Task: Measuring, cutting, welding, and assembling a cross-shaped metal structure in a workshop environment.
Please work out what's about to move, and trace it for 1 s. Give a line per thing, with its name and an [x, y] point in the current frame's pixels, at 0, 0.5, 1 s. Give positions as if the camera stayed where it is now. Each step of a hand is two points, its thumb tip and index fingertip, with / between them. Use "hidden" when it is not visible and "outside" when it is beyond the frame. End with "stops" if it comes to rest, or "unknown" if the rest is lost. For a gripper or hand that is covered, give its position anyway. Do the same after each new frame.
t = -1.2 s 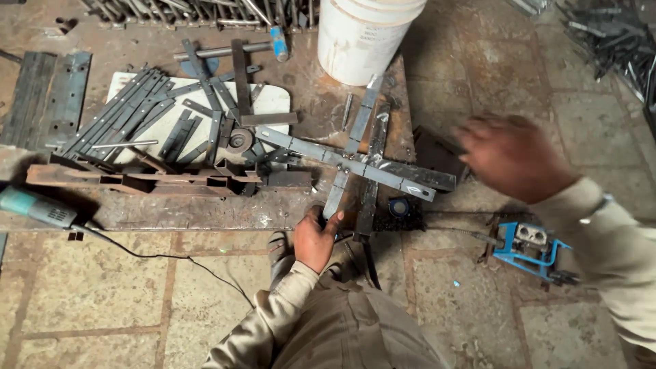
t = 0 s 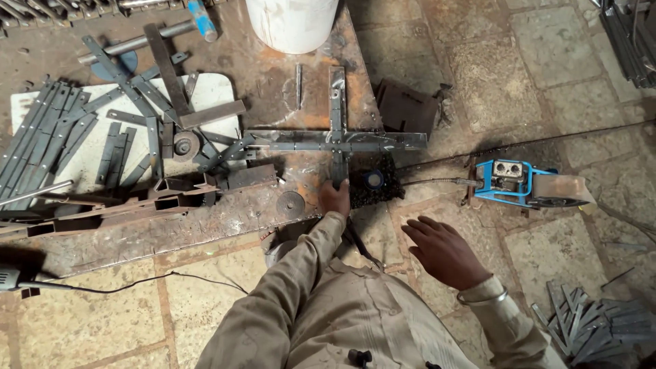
right hand: [409, 250]/[404, 225] [408, 257]/[404, 238] [408, 256]/[404, 239]

